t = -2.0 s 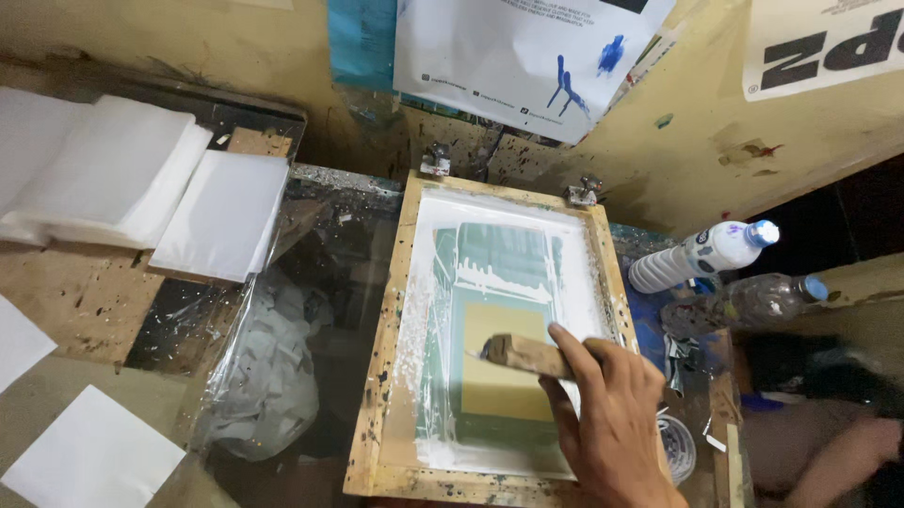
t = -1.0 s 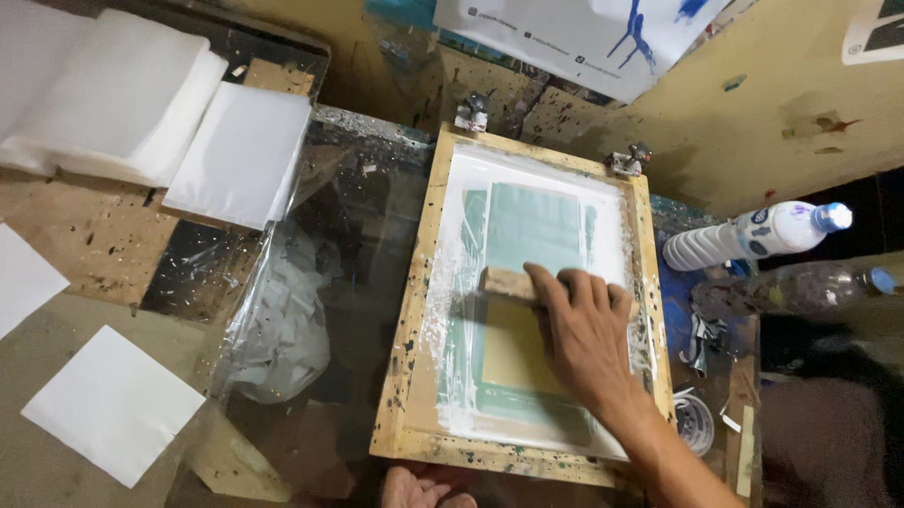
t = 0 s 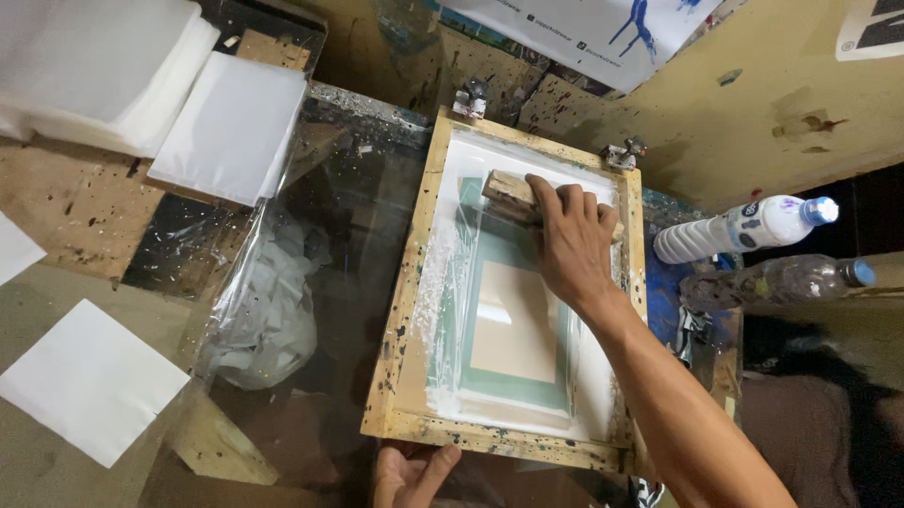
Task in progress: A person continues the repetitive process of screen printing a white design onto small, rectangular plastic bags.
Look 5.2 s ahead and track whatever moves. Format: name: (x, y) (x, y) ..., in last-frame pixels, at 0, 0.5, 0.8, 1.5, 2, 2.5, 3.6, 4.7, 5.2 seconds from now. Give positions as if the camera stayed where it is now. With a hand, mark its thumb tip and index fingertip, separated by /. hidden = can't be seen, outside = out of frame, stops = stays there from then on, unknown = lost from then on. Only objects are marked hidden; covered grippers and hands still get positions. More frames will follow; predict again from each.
wooden squeegee: (544, 203) (515, 361) (513, 333) (514, 365) (519, 296) (512, 343) (532, 231) outside outside
hinged wooden printing screen: (517, 285) (512, 280) (513, 275) (511, 273) (513, 273) (512, 273) (513, 279) (647, 156) (709, 181)
left hand: (453, 455)/(434, 462) (442, 447)/(416, 419) (444, 450)/(423, 425) (442, 448)/(428, 438) (443, 449)/(427, 432) (441, 447)/(427, 429) (447, 451)/(423, 446) (492, 262)/(491, 258) (489, 263)/(484, 257)
right hand: (538, 241)/(535, 186) (529, 420)/(507, 342) (520, 361)/(508, 316) (527, 400)/(507, 348) (514, 326)/(513, 284) (521, 384)/(506, 330) (536, 267)/(524, 216) (902, 74)/outside (852, 133)/outside

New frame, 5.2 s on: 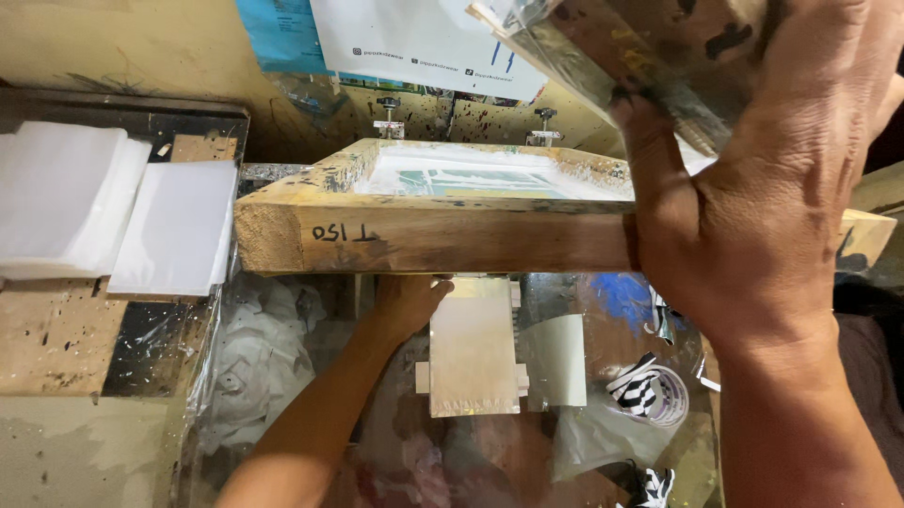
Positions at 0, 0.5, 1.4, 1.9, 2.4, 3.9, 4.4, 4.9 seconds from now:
wooden squeegee: (671, 71) (665, 73) (677, 106) (665, 105) (652, 104) (544, 376) (481, 225) (481, 340)
hinged wooden printing screen: (523, 205) (527, 213) (542, 233) (512, 239) (484, 246) (490, 305) (487, 310) (483, 302)
small rectangular plastic bag: (472, 347) (474, 349) (437, 368) (97, 497) (60, 505) stops
left hand: (451, 291)/(445, 287) (446, 288)/(439, 292) (393, 343)/(398, 338) (1, 474)/(4, 464) (449, 466)/(422, 401) (393, 507)/outside (391, 500)/(413, 473) outside/(414, 484)
right hand: (629, 132)/(760, 18) (629, 134)/(758, 3) (630, 151)/(787, 20) unknown

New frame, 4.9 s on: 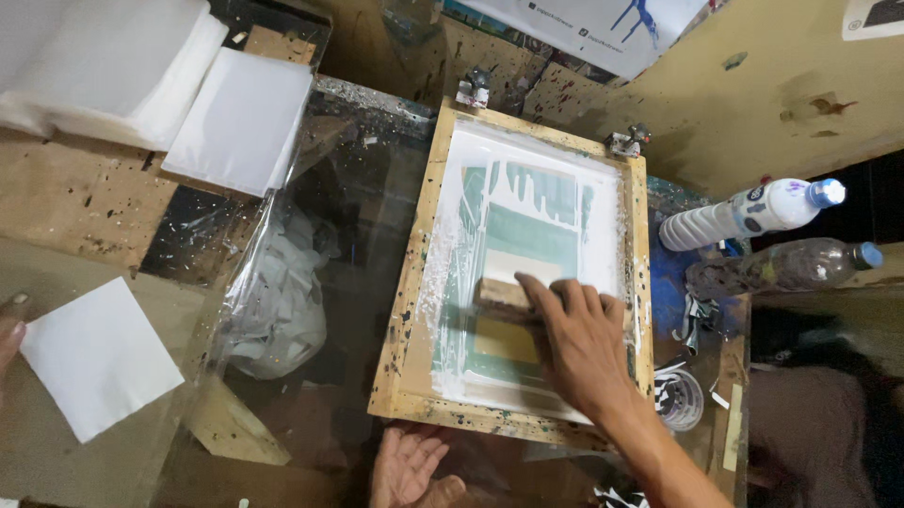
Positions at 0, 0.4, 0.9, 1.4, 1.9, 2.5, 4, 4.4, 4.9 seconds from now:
wooden squeegee: (537, 302) (534, 354) (518, 348) (532, 254) (527, 342) (526, 268) outside outside outside
hinged wooden printing screen: (525, 271) (518, 266) (519, 268) (522, 262) (521, 262) (520, 257) (632, 135) (644, 140) (658, 158)
left hand: (453, 485)/(419, 428) (441, 444)/(411, 424) (439, 433)/(429, 419) (444, 435)/(430, 414) (442, 430)/(432, 419) (444, 435)/(431, 417) (495, 252)/(496, 247) (498, 249)/(498, 246) (526, 277)/(523, 281)
right hand: (537, 333)/(524, 285) (532, 393)/(527, 332) (532, 382)/(511, 331) (529, 284)/(525, 238) (537, 375)/(517, 320) (522, 300)/(521, 255) outside/(899, 60) outside (885, 87)/outside

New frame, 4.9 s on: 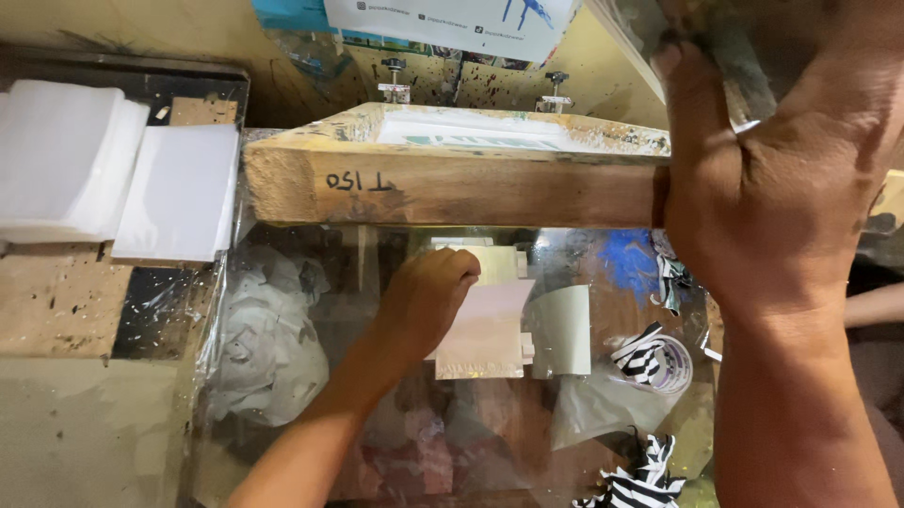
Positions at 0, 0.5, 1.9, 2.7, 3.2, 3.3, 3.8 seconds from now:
wooden squeegee: (727, 56) (689, 87) (480, 213) (483, 312) (478, 265) (484, 329) (488, 359)
hinged wooden printing screen: (508, 162) (518, 218) (486, 277) (479, 260) (480, 269) (479, 265) (475, 263)
small rectangular plastic bag: (477, 313) (224, 402) hidden hidden hidden hidden hidden
left hand: (471, 283)/(469, 288) (124, 389)/(122, 374) (451, 465)/(402, 460) (437, 451)/(429, 435) stops
right hand: (688, 49)/(775, 4) (657, 177)/(816, 62) (485, 249)/(469, 203) (491, 341)/(470, 298) (486, 304)/(469, 256) (496, 357)/(473, 309) (508, 383)/(480, 340)

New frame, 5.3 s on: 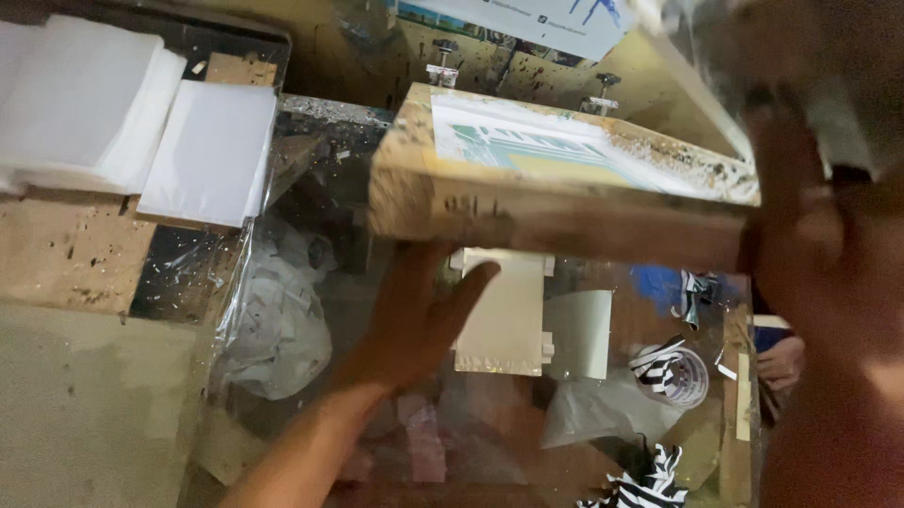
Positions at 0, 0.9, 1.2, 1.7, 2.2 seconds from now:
wooden squeegee: (777, 78) (849, 39) (844, 55) (831, 83) (830, 71)
hinged wooden printing screen: (572, 176) (583, 141) (613, 159) (643, 191) (646, 196)
small rectangular plastic bag: (500, 312) (514, 305) (550, 306) (267, 392) (314, 431)
left hand: (489, 283)/(482, 262) (479, 255)/(479, 251) (497, 269)/(497, 271) (157, 345)/(158, 334) (470, 326)/(452, 303)
right hand: (778, 117)/(807, 122) (805, 25)/outside (783, 71)/outside (766, 120)/outside (765, 144)/outside

